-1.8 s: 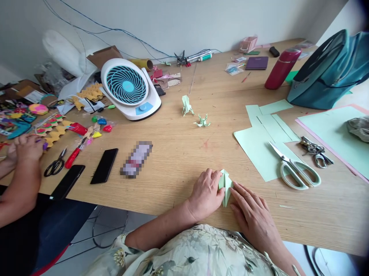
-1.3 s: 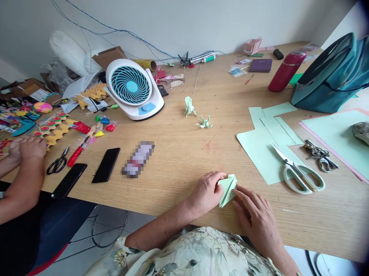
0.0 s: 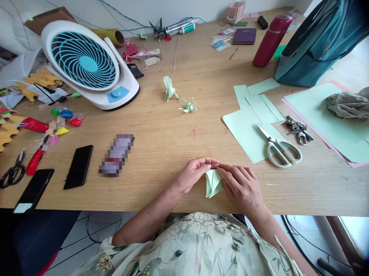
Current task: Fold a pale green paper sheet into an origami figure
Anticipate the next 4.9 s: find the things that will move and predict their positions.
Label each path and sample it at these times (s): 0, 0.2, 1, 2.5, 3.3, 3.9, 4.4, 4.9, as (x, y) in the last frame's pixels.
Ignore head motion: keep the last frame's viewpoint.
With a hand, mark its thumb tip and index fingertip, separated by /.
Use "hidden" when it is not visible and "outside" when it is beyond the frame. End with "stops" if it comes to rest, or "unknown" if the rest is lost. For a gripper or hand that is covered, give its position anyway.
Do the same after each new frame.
pale green folded origami paper: (213, 182) (214, 181) (220, 173) (218, 183) (221, 186) (222, 185) (221, 183) (218, 183)
left hand: (215, 164)/(219, 164) (220, 170)/(222, 164) (212, 177)/(225, 163) (226, 170)/(233, 169) (227, 180)/(240, 174) (227, 174)/(237, 180) (227, 173)/(236, 181) (229, 172)/(230, 185)
right hand: (224, 177)/(216, 169) (226, 175)/(217, 167) (228, 170)/(229, 176) (226, 169)/(225, 172) (225, 172)/(224, 173) unknown

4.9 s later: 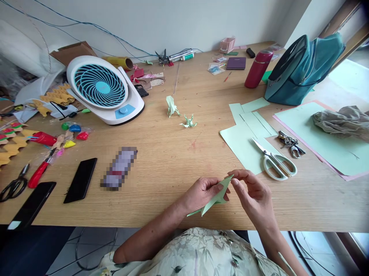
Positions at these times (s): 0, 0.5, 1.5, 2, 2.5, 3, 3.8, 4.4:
pale green folded origami paper: (218, 195) (214, 200) (212, 202) (215, 201) (205, 193) (200, 190) (206, 188) (213, 189)
left hand: (227, 184)/(229, 198) (228, 185)/(230, 193) (224, 181)/(229, 188) (223, 193)/(229, 184) (210, 186)/(214, 183) (198, 185)/(201, 185) (200, 188)/(199, 186) (212, 182)/(212, 185)
right hand: (231, 180)/(230, 179) (230, 180)/(229, 181) (226, 180)/(226, 183) (229, 184)/(228, 185) (214, 190)/(207, 187) (203, 195)/(197, 196) (207, 209)/(201, 208) (220, 199)/(212, 197)

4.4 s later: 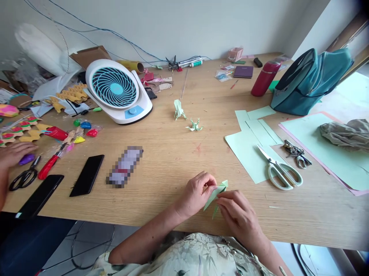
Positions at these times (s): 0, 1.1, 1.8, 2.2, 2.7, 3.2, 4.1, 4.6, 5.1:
pale green folded origami paper: (216, 193) (214, 177) (217, 180) stops
left hand: (216, 186)/(215, 189) (213, 170)/(212, 171) (217, 175)/(216, 176) (216, 173)/(215, 176) (215, 171)/(214, 174) (215, 172)/(213, 175) (218, 174)/(217, 175) (215, 172)/(214, 176) (216, 171)/(214, 175)
right hand: (223, 204)/(216, 201) (221, 173)/(220, 175) stops

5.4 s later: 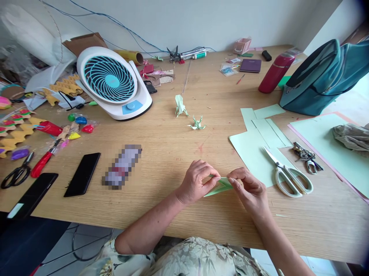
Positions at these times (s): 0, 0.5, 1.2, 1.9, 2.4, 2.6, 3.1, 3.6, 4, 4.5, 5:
pale green folded origami paper: (223, 186) (227, 183) (230, 182) (232, 170) (221, 177) (217, 181) (218, 184) (216, 179) (214, 178) (212, 177) (216, 182)
left hand: (220, 175)/(217, 179) (216, 174)/(214, 178) (217, 176)/(215, 180) (227, 185)/(226, 187) (224, 177)/(217, 174) (222, 175)/(214, 180) (224, 177)/(215, 180) (219, 168)/(210, 176) (215, 165)/(208, 173) (213, 163)/(205, 172) (219, 170)/(209, 177)
right hand: (231, 180)/(231, 184) (234, 179)/(234, 182) (239, 175)/(239, 166) (230, 178)/(229, 185) (215, 188)/(223, 194) (212, 190)/(219, 196) (212, 189)/(225, 196) (214, 195)/(226, 200) (216, 197)/(229, 202) (220, 195)/(224, 205) (219, 193)/(225, 202)

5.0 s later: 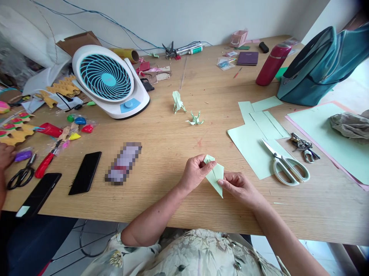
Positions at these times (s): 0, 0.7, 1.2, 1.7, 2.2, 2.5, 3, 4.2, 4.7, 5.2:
pale green folded origami paper: (215, 174) (214, 174) (211, 174) (215, 169) (219, 166) (220, 165) (221, 172) (224, 178) (224, 183) (229, 173)
left hand: (217, 162)/(209, 169) (216, 160)/(203, 171) (216, 161)/(206, 171) (217, 163)/(205, 170) (223, 172)/(213, 176) (224, 175)/(216, 179) (218, 185)/(214, 185) (219, 173)/(211, 180) (221, 175)/(211, 181) (224, 182)/(216, 187)
right hand: (217, 183)/(224, 192) (212, 191)/(222, 197) (211, 192)/(227, 196) (217, 179)/(223, 187) (224, 169)/(228, 181) (227, 167)/(230, 180) (224, 169)/(227, 174) (220, 175)/(222, 178) (222, 173)/(229, 179) (231, 165)/(232, 170)

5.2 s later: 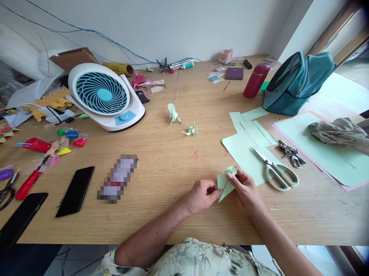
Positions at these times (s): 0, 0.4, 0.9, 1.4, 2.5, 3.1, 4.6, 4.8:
pale green folded origami paper: (226, 182) (222, 173) (220, 170) (217, 171) (217, 176) (219, 176) (213, 194) (212, 199)
left hand: (222, 192)/(214, 197) (223, 191)/(214, 194) (221, 183)/(215, 191) (217, 182)/(213, 191) (211, 187)/(218, 180) (213, 187)/(219, 178) (213, 189)/(217, 188) (210, 193)/(218, 191)
right hand: (227, 174)/(229, 179) (224, 175)/(229, 184) (225, 174)/(226, 185) (226, 178)/(226, 166) (225, 180)/(223, 174) (225, 181)/(222, 174) (221, 199)/(216, 194) (224, 201)/(219, 200)

